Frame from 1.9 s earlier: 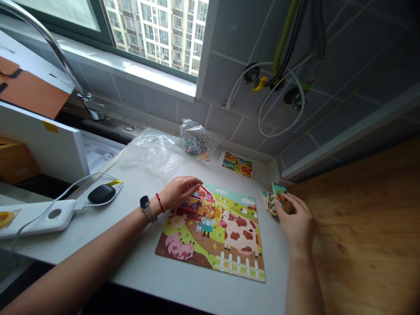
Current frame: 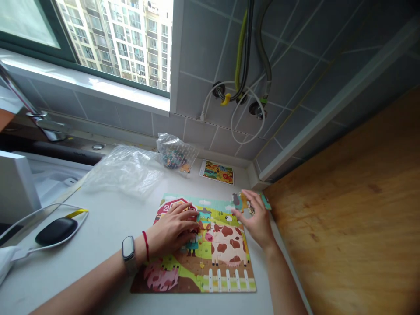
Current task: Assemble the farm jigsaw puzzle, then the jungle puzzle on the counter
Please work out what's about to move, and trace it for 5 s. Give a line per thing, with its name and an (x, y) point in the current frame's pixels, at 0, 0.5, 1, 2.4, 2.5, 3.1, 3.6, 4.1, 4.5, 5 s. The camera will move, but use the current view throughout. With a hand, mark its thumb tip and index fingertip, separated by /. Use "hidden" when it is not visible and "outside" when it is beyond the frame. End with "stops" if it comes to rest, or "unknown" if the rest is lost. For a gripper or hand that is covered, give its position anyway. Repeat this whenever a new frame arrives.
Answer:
teal puzzle piece with grey elephant: (240, 201) (211, 221) (213, 224) (211, 221) (212, 222) (213, 224) (213, 224) (212, 225) (210, 225) (208, 225)
teal and green puzzle piece: (265, 201) (265, 201) (265, 201) (265, 201) (265, 201) (258, 204) (261, 203) (222, 246) (189, 248) (185, 247)
left hand: (194, 233)/(200, 228) (195, 238)/(202, 230) (193, 229)/(197, 229) (192, 222)/(197, 220) (193, 224)/(197, 222) (195, 232)/(202, 217) (194, 229)/(201, 212) (191, 221)/(197, 207) (166, 205)/(174, 201) (177, 219)/(184, 206)
right hand: (236, 207)/(241, 192) (218, 230)/(209, 210) (212, 232)/(210, 211) (211, 217)/(209, 215) (211, 216)/(210, 217) (255, 208)/(256, 200) (263, 211)/(262, 201) (228, 243)/(224, 226) (196, 249)/(193, 225) (197, 226)/(195, 214)

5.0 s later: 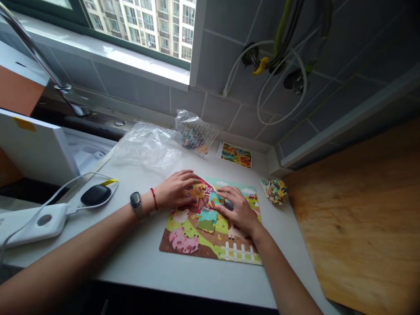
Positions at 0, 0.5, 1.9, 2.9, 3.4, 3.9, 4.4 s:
teal puzzle piece with grey elephant: (226, 205) (231, 204) (242, 216) (239, 209) (227, 203) stops
left hand: (198, 196)/(204, 185) (200, 196)/(205, 192) (196, 193)/(200, 190) (208, 229)/(218, 209) (204, 208)/(206, 206) (204, 207)/(211, 204) (204, 207)/(210, 204)
right hand: (217, 204)/(214, 193) (224, 199)/(219, 191) (232, 214)/(232, 205) (231, 206)/(235, 198) (216, 205)/(221, 191) (219, 204)/(218, 195) (219, 205)/(215, 196)

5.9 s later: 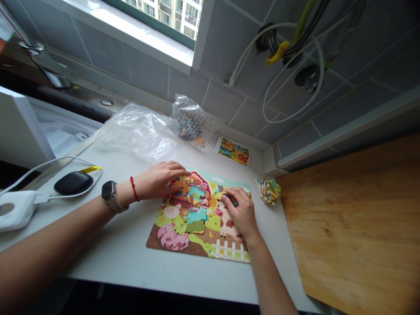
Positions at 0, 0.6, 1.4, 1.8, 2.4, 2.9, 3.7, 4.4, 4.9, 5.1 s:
orange puzzle piece: (180, 185) (195, 203) (190, 192) (179, 183) (176, 185) stops
yellow-green puzzle piece: hidden (274, 187) (275, 187) (269, 188) (214, 213) (213, 211) (218, 211) stops
left hand: (183, 186)/(191, 177) (192, 206)/(201, 196) (193, 195)/(199, 187) (184, 183)/(189, 177) (195, 222)/(208, 215) (194, 230)/(205, 219) (194, 233)/(206, 221) (192, 233)/(205, 221) (193, 237)/(208, 220) (197, 247)/(215, 218)
right hand: (224, 196)/(222, 191) (237, 194)/(230, 188) (271, 188)/(280, 187) (277, 189)/(278, 187) (228, 195)/(223, 193) (226, 190)/(221, 181) (221, 201)/(213, 194) (219, 196)/(221, 180) (250, 182)/(244, 178) (255, 182)/(246, 181)

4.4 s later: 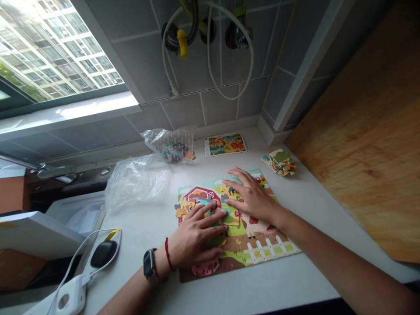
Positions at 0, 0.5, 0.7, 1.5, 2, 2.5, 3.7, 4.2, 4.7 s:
olive and cream puzzle piece: (280, 157) (280, 157) (280, 157) (280, 157) (281, 157) (279, 156) (221, 191) (219, 190) (181, 196)
left hand: (219, 249)/(227, 230) (221, 253)/(229, 227) (228, 262)/(233, 223) (212, 225)/(217, 210) (209, 223)/(215, 210) (169, 194)/(177, 190) (203, 215)/(205, 205) (178, 195)/(183, 194) (167, 189)/(174, 179)
right hand: (228, 197)/(222, 182) (245, 170)/(239, 168) (248, 167)/(242, 170) (279, 169)/(283, 159) (275, 162)/(281, 154) (276, 161)/(281, 155) (227, 193)/(227, 182) (224, 192)/(225, 182) (185, 194)/(185, 183)

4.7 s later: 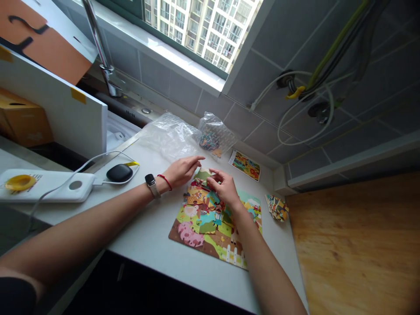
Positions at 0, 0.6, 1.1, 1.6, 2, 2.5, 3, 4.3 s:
orange and brown puzzle piece: hidden (277, 208) (279, 210) (288, 214) (290, 214) (194, 224) (193, 218) (198, 207)
left hand: (199, 164)/(206, 161) (197, 175)/(200, 172) (201, 181)/(200, 176) (201, 182)/(200, 176) (200, 172)/(202, 170) (196, 193)/(194, 189) (194, 194)/(198, 189) (200, 166)/(202, 169)
right hand: (208, 178)/(207, 170) (206, 180)/(205, 177) (275, 215)/(273, 211) (281, 218)/(284, 205) (284, 217)/(285, 207) (201, 233)/(196, 215) (200, 224)/(196, 211) (203, 213)/(201, 191)

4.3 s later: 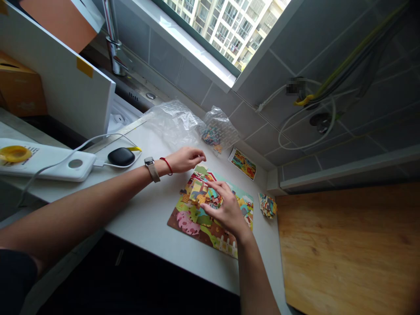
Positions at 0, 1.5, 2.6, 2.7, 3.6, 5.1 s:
orange and brown puzzle piece: (201, 198) (199, 192) (179, 217) (179, 220) (197, 211) (210, 185)
left hand: (203, 159)/(204, 163) (202, 174)/(200, 171) (202, 175)/(200, 172) (201, 177)/(200, 172) stops
right hand: (203, 204)/(203, 184) (194, 195)/(195, 182) (176, 228)/(184, 203) (178, 229)/(185, 206) (197, 214)/(199, 199) (210, 195)/(208, 189)

